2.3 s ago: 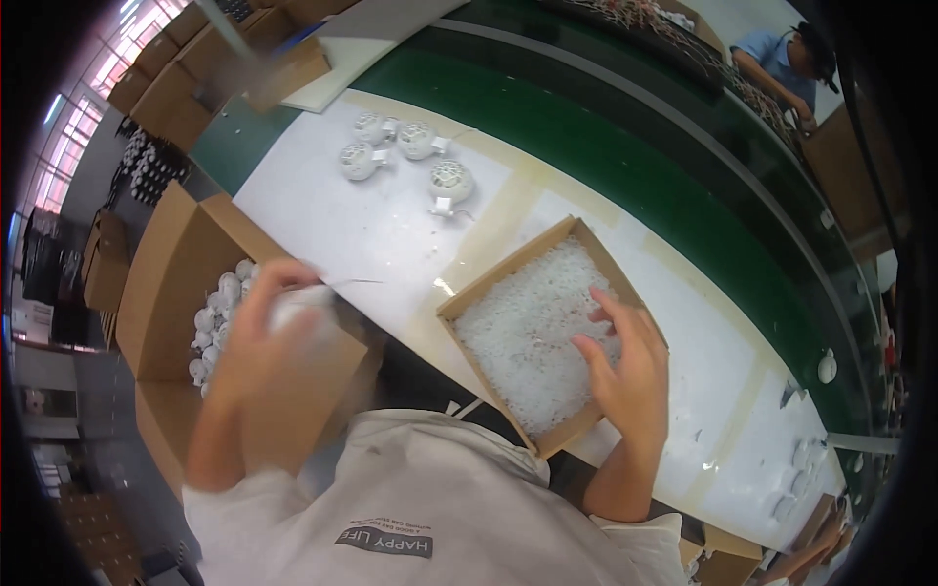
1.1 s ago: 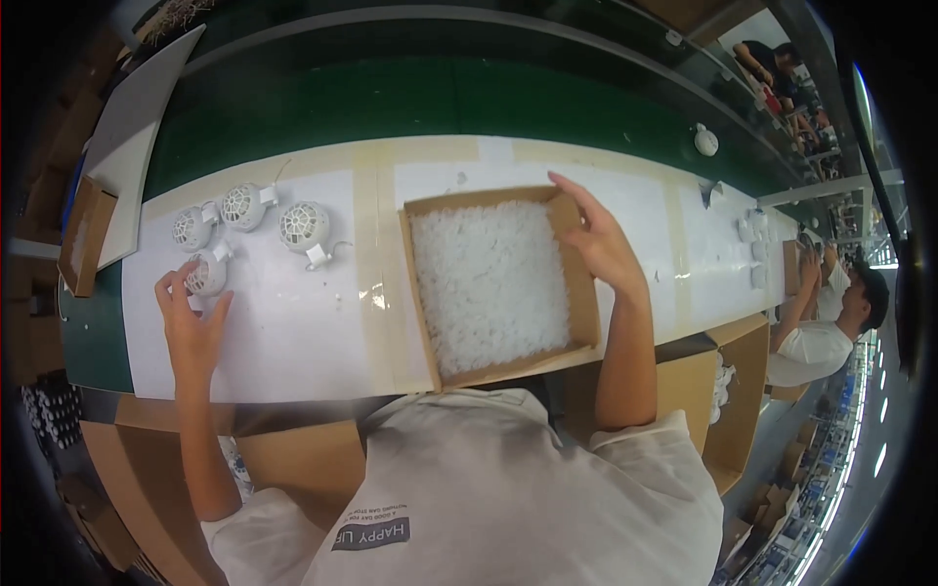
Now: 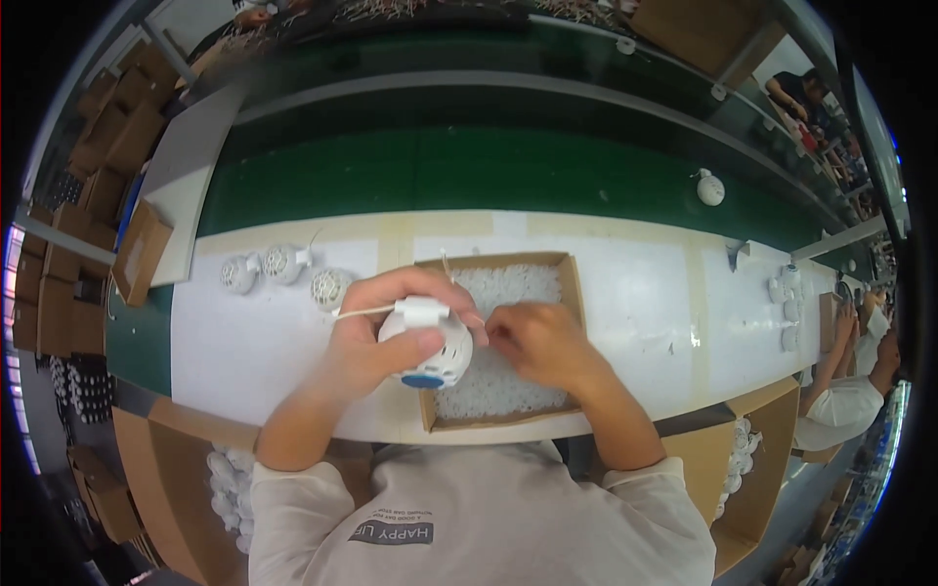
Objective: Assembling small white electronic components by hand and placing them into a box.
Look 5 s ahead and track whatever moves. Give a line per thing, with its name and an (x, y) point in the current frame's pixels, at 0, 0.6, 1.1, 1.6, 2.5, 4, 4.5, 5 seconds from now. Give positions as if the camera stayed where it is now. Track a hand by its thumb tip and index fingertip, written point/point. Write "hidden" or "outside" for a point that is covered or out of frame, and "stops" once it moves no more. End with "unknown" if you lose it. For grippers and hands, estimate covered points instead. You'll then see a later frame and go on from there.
white round mini fan head: (427, 346) (401, 307) (397, 294) (404, 315) (429, 307) (474, 299) (476, 290) (483, 342)
left hand: (430, 330)/(463, 302) (387, 295)/(464, 269) (405, 280)/(453, 252) (411, 304)/(458, 298) (436, 295)/(478, 298) (489, 307)/(483, 259) (490, 325)/(478, 252) (485, 297)/(517, 244)
right hand: (498, 340)/(499, 338) (512, 332)/(504, 326) (503, 352)/(497, 349) (522, 311)/(519, 294) (498, 286)/(501, 265) (504, 292)/(515, 239) (500, 299)/(504, 275) (517, 317)/(531, 302)

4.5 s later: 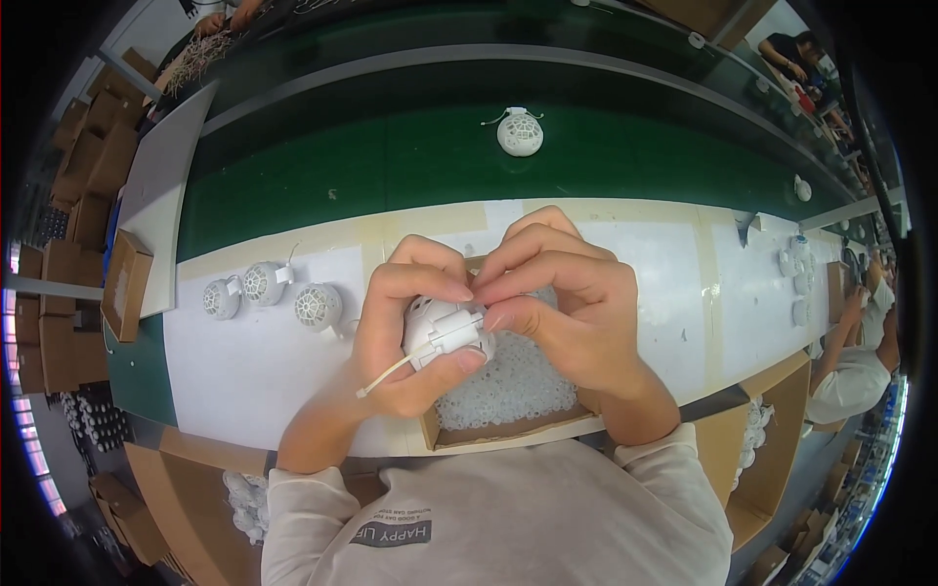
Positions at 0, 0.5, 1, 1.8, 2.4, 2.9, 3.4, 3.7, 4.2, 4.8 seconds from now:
white round mini fan head: (447, 334) (463, 386) (462, 391) (486, 399) (497, 385) (496, 384) (525, 390) (503, 337) (450, 330) (443, 303)
left hand: (470, 363)/(448, 281) (457, 344)/(497, 259) (493, 354)/(497, 243) (516, 450)/(508, 275) (547, 419)/(568, 319) (535, 448)/(563, 319) (545, 405)/(573, 283) (524, 310)/(525, 225) (439, 297)/(476, 244) (469, 290)/(462, 261)
right hand: (482, 326)/(483, 302) (502, 348)/(517, 333) (520, 347)/(535, 345) (501, 413)/(502, 389) (500, 400)/(500, 361) (515, 397)/(513, 362) (558, 347)/(550, 346) (567, 309)/(571, 284) (524, 348)/(521, 348) (546, 329)/(538, 316)

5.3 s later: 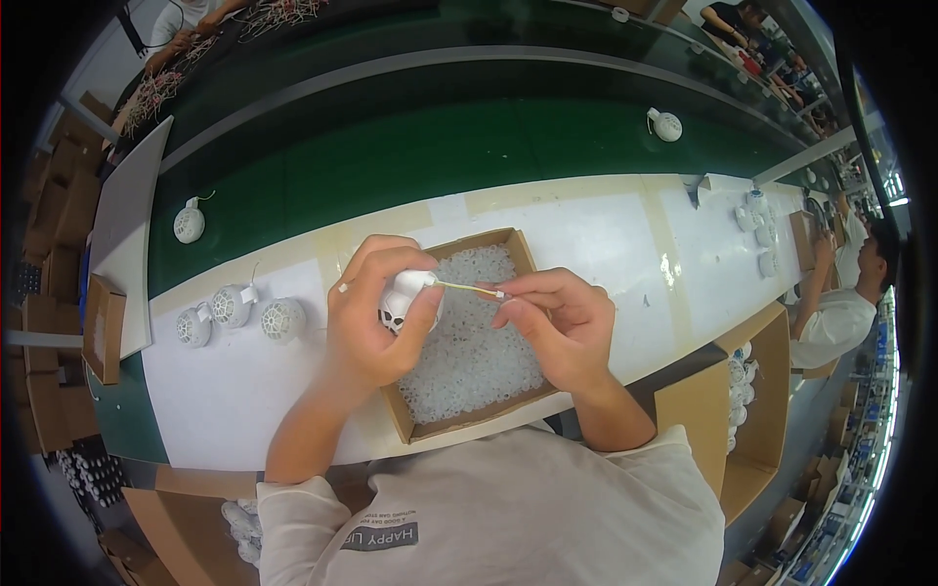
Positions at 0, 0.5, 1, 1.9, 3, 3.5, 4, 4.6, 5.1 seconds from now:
white round mini fan head: (409, 302) (424, 305) (460, 354) hidden hidden hidden hidden hidden hidden
white round mini fan head: (189, 224) (189, 224) (189, 224) (189, 224) (162, 168) (407, 313) (431, 331) (463, 367) (402, 339)
left hand: (428, 286)/(421, 260) (449, 297)/(445, 253) (466, 314)/(472, 251) (236, 448)/(226, 411) (238, 203)/(204, 173) (441, 327)/(428, 256) (478, 349)/(445, 256) (507, 387)/(468, 277) (418, 326)/(433, 246)
right hand: (508, 304)/(498, 286) (489, 300)/(480, 281) (495, 307)/(494, 296) (483, 337)/(477, 322) (466, 322)/(459, 316) (502, 319)/(485, 302) (470, 322)/(463, 299) (496, 322)/(492, 310) (488, 322)/(487, 311)

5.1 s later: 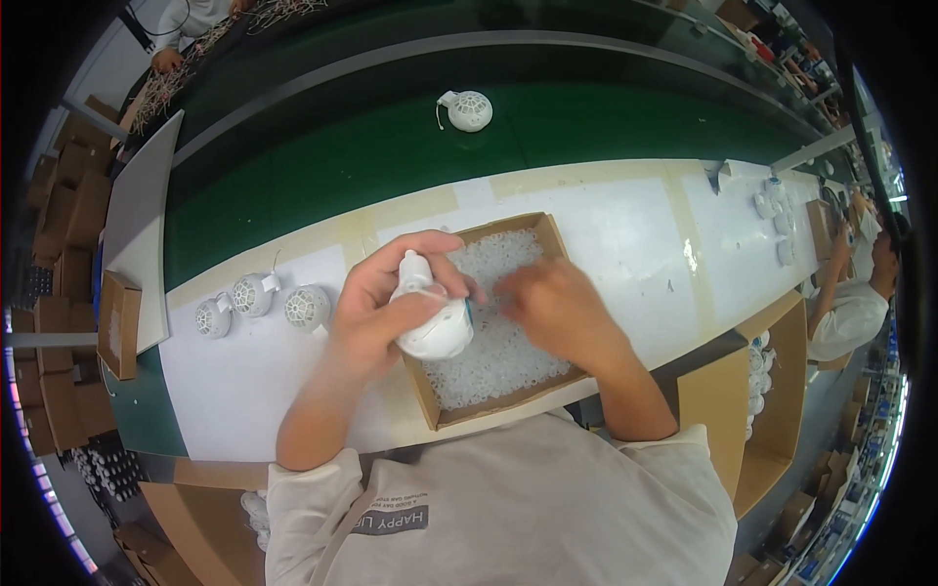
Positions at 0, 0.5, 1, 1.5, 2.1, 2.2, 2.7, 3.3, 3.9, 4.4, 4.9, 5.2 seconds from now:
white round mini fan head: (432, 319) (410, 368) (392, 356) (404, 353) (431, 369) (434, 373) (439, 359) (487, 350) (506, 390) (507, 413) (500, 412) (370, 446)
left hand: (448, 307)/(460, 228) (389, 341)/(485, 284) (364, 319)/(449, 250) (389, 320)/(466, 255) (422, 346)/(497, 292) (430, 355)/(502, 302) (429, 334)/(497, 276) (495, 364)/(513, 269) (492, 341)/(526, 273) (492, 344)/(546, 287) (507, 353)/(533, 283) (390, 466)/(404, 379)
right hand: (512, 306)/(511, 295) (502, 314)/(504, 310) (501, 303)/(498, 292) (489, 334)/(490, 330) (505, 301)/(495, 281) (505, 298)/(495, 279) (503, 316)/(497, 295) (502, 329)/(498, 311) (523, 342)/(523, 320) (530, 355)/(539, 347) (540, 360)/(544, 357) (487, 362)/(480, 345)

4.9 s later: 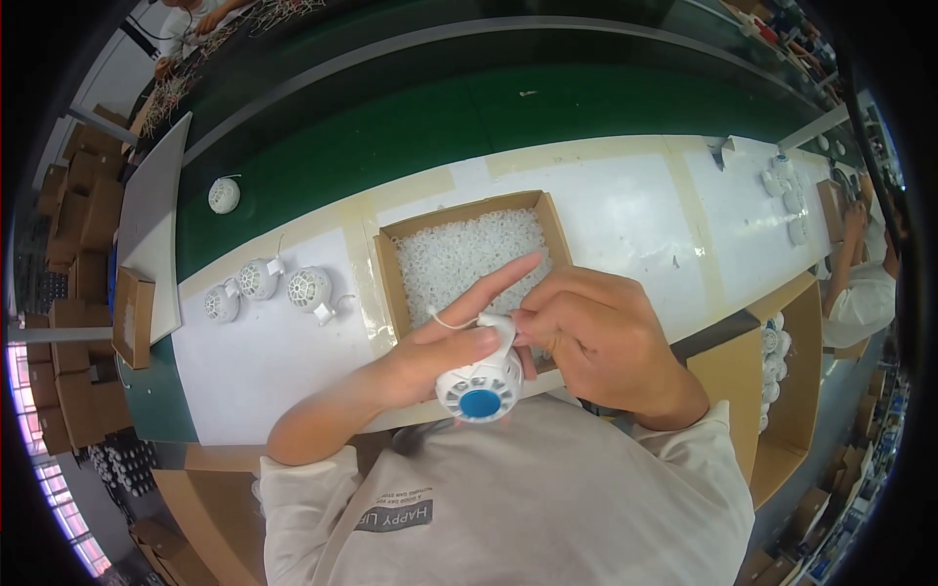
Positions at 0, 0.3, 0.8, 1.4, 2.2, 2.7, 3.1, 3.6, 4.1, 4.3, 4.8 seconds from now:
white round mini fan head: (479, 379) (366, 422) hidden hidden hidden hidden hidden hidden hidden hidden hidden
white round mini fan head: (224, 195) (224, 195) (224, 195) (197, 190) (444, 316) (461, 322) (465, 349) (468, 339) (450, 268) (445, 252) (438, 269)
left hand: (489, 321)/(524, 256) (383, 443)/(398, 355) (211, 448)/(183, 413) (216, 185)/(194, 180) (459, 334)/(459, 281) (478, 324)/(483, 237) (457, 299)/(513, 245) (486, 333)/(494, 220) (466, 275)/(473, 213) (457, 254)/(461, 193) (443, 257)/(452, 207)
right hand: (531, 333)/(531, 328) (479, 337)/(471, 319) (493, 310)/(496, 306) (487, 308)/(476, 303) (506, 273)/(501, 254) (498, 287)/(488, 268) (499, 302)/(493, 285) (516, 298)/(507, 272) (499, 322)/(500, 318) (495, 328)/(498, 325) (510, 286)/(514, 272)

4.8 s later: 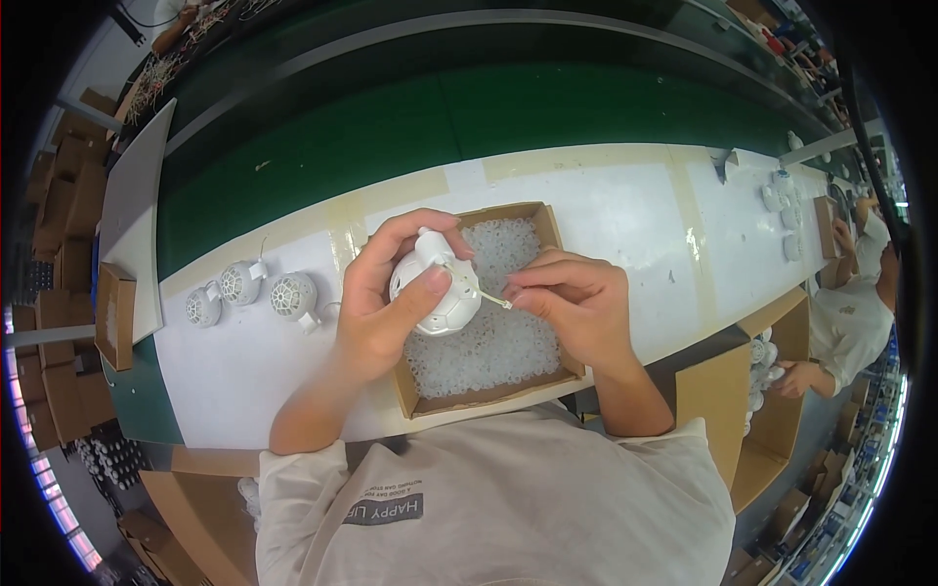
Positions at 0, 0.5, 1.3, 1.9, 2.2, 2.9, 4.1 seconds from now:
white round mini fan head: (435, 292) (435, 286) (471, 340) (410, 365) hidden hidden hidden
white round mini fan head: (293, 294) (293, 294) (293, 294) (293, 294) (293, 294) (297, 298) (421, 374)
left hand: (442, 279)/(452, 224) (452, 286)/(446, 228) (474, 312)/(482, 241) (426, 357)/(430, 287) (237, 479)/(219, 458) (302, 323)/(325, 296) (457, 399)/(459, 333)
right hand: (508, 304)/(512, 290) (510, 317)/(518, 297) (508, 306)/(515, 304) (482, 331)/(481, 312) (486, 340)/(484, 330) (500, 332)/(495, 331) (464, 362)/(459, 347)

